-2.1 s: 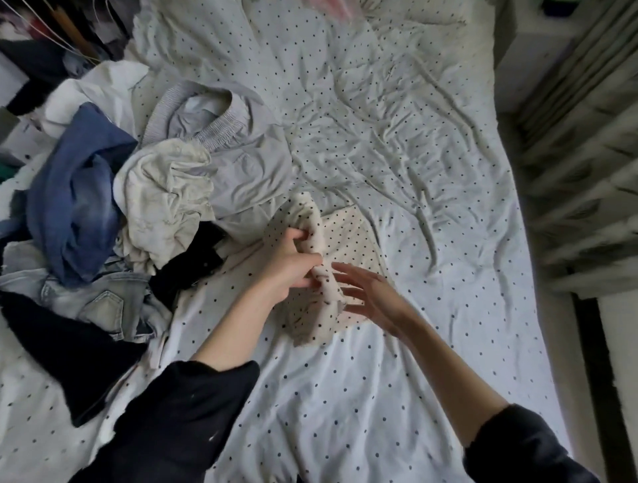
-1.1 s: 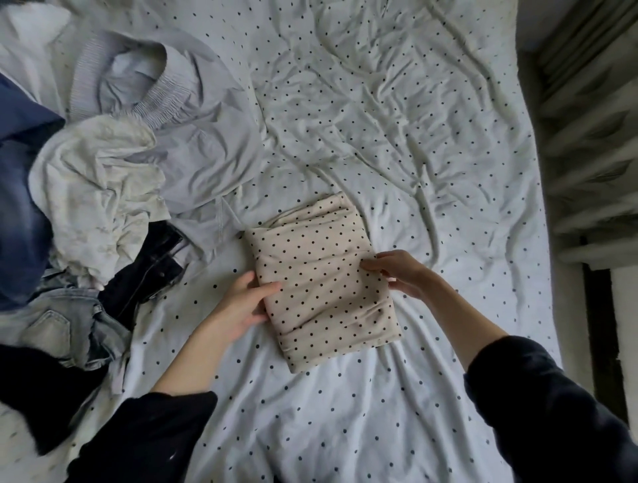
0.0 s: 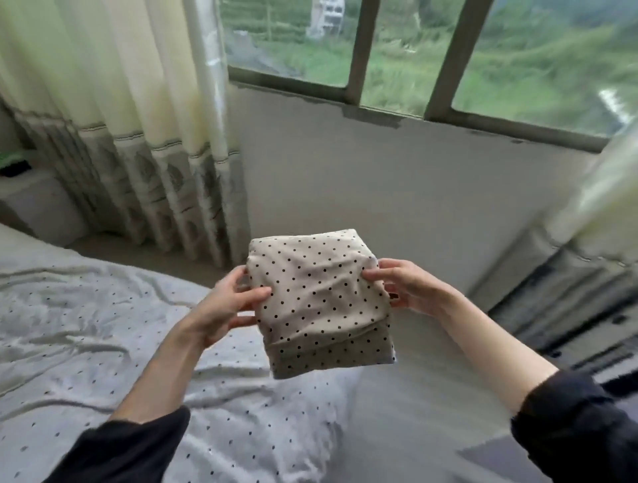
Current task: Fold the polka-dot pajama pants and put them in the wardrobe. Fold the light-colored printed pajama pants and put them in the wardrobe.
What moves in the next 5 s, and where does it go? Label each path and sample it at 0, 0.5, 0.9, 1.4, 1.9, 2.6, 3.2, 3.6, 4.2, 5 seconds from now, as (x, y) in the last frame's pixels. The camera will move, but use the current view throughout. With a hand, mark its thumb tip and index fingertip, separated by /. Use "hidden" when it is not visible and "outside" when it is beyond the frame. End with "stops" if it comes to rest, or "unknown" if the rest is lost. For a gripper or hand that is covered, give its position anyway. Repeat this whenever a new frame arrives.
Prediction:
cream polka-dot pajama pants: (321, 302) outside hidden hidden hidden hidden hidden hidden hidden hidden
left hand: (268, 292)/(265, 271) outside unknown
right hand: (359, 276)/(357, 274) outside unknown

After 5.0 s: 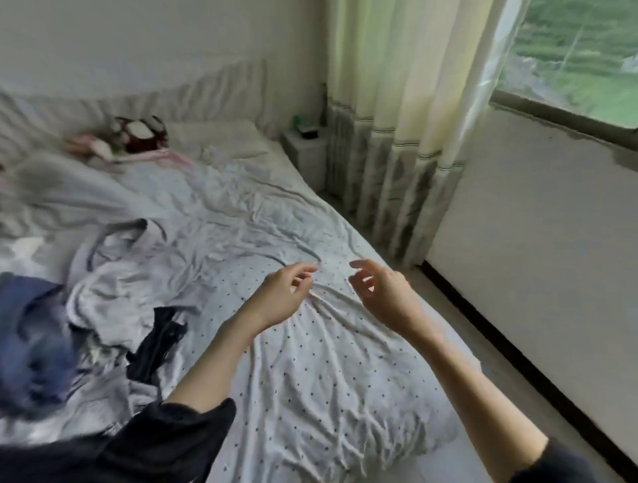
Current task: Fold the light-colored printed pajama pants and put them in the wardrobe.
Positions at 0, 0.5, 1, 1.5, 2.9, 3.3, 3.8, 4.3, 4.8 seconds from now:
light-colored printed pajama pants: (115, 302) (115, 302) (115, 302) (102, 311) (187, 321) (199, 308) (217, 304) (284, 272) (338, 277)
left hand: (312, 275)/(318, 266) (137, 336)/(142, 326) (68, 323)/(58, 317) (84, 302)/(90, 300) (194, 278)/(184, 281) (222, 270)/(210, 267) (234, 248)/(236, 254) (311, 196)/(316, 200) (353, 211)/(354, 216)
right hand: (349, 276)/(346, 263) (188, 303)/(183, 298) (118, 300)/(124, 303) (96, 281)/(103, 287) (253, 298)/(256, 294) (284, 290)/(287, 289) (294, 299)/(297, 310) (387, 253)/(384, 263) (415, 263)/(420, 272)

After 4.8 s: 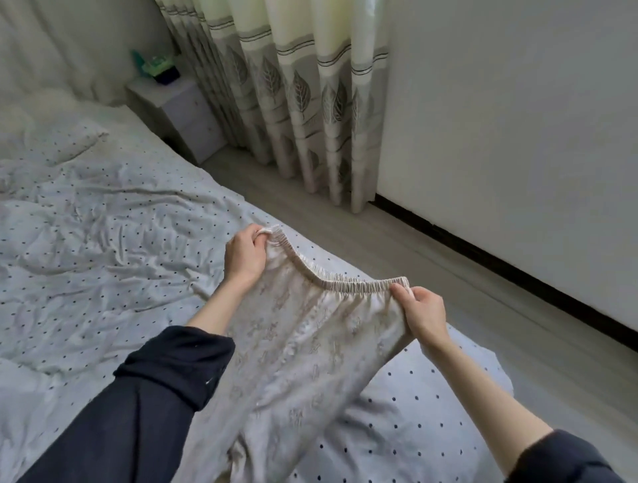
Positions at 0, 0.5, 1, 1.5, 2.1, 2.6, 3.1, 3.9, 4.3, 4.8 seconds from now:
light-colored printed pajama pants: (269, 398) (285, 350) (252, 388) (215, 401) (170, 436) (131, 464) (121, 437) (121, 466) outside outside
left hand: (258, 230)/(265, 233) (281, 239)/(280, 228) (258, 305)/(255, 290) (133, 458)/(132, 440) outside outside outside outside outside outside
right hand: (394, 283)/(409, 306) (374, 261)/(372, 272) (361, 312)/(359, 306) (284, 360)/(291, 339) (86, 469)/(86, 450) (28, 456)/(48, 442) (30, 461)/(32, 440) outside outside outside

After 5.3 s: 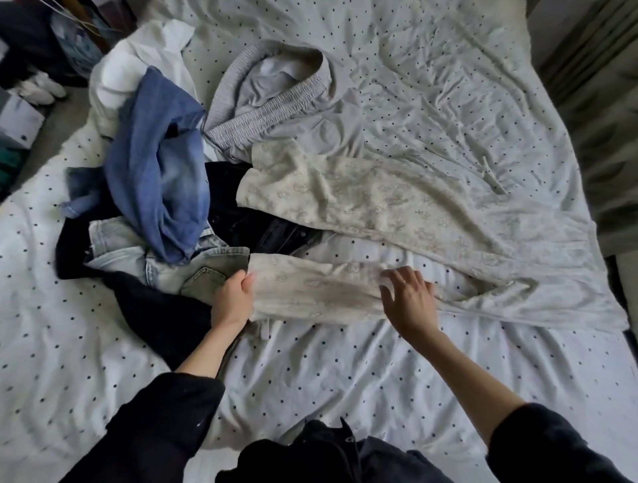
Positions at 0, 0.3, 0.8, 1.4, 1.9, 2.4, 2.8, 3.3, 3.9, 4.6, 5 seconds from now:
light-colored printed pajama pants: (429, 234) (429, 240) (450, 248) (451, 258) (481, 267) (490, 272) (487, 275) (484, 276) (460, 264) (423, 298) (409, 302)
left hand: (248, 271)/(247, 291) (259, 285)/(247, 277) (411, 348)/(434, 341) (457, 308)/(459, 295) (486, 341)/(471, 337) (444, 363)/(457, 351) (431, 378)/(447, 360) (372, 366)/(380, 339) (327, 278)/(336, 258) (282, 292)/(274, 295) (257, 293)/(252, 291)
right hand: (383, 283)/(383, 270) (410, 315)/(407, 313) (525, 345)/(527, 358) (570, 312)/(580, 314) (586, 332)/(601, 342) (609, 358)/(623, 366) (606, 381)/(603, 387) (495, 370)/(494, 377) (410, 344)/(403, 343) (333, 373)/(331, 380) (305, 391)/(291, 397)

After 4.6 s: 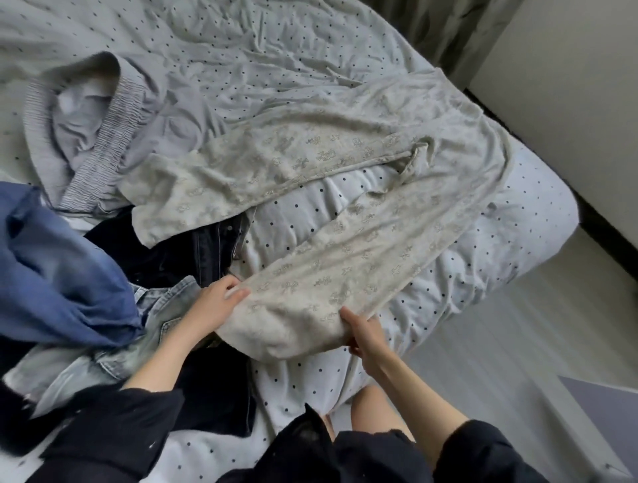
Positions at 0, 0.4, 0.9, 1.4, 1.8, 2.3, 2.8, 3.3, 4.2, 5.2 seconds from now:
light-colored printed pajama pants: (359, 199) (351, 212) (328, 171) (323, 170) (345, 186) (345, 186) (352, 196) (358, 173) (310, 174) (314, 145)
left hand: (248, 287)/(243, 295) (228, 307)/(222, 309) (169, 253)/(165, 232) (154, 271)/(161, 258) (193, 298)/(197, 272) (355, 313)/(359, 299) (359, 327)/(356, 309) (321, 279)/(320, 275) (194, 142)/(187, 151) (214, 217)/(208, 206)
right hand: (339, 312)/(342, 319) (331, 346)/(324, 360) (277, 249)/(283, 254) (219, 243)/(196, 212) (274, 270)/(266, 240) (413, 270)/(401, 245) (457, 232)/(433, 219) (436, 160)/(432, 163) (337, 90)/(333, 92) (233, 185)/(219, 174)

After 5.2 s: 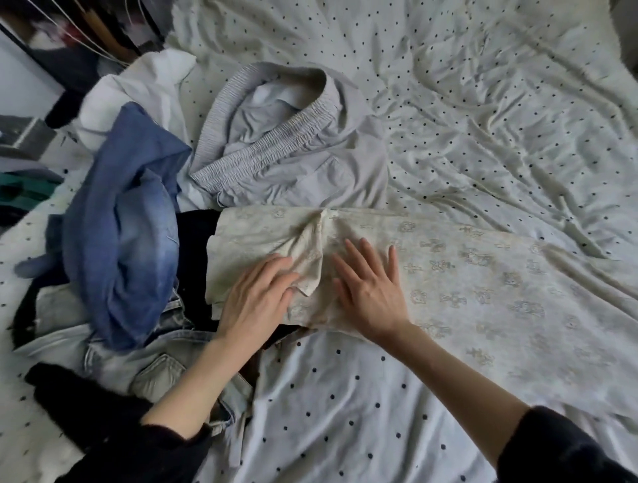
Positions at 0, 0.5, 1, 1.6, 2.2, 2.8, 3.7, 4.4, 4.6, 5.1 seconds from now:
light-colored printed pajama pants: (469, 294) (431, 286) (425, 285) (461, 300) (461, 300) (527, 312) (529, 318) (571, 316) (552, 308) (413, 287)
left hand: (288, 291)/(292, 277) (231, 201)/(227, 214) (220, 239)/(201, 233) (246, 283)/(245, 253) (581, 345)/(581, 307) outside outside outside (631, 305)/(612, 299) (534, 284)/(526, 283)
right hand: (333, 275)/(331, 249) (289, 247)/(297, 216) (275, 279)/(279, 244) (367, 317)/(374, 278) outside outside outside outside outside (620, 364)/(612, 348)

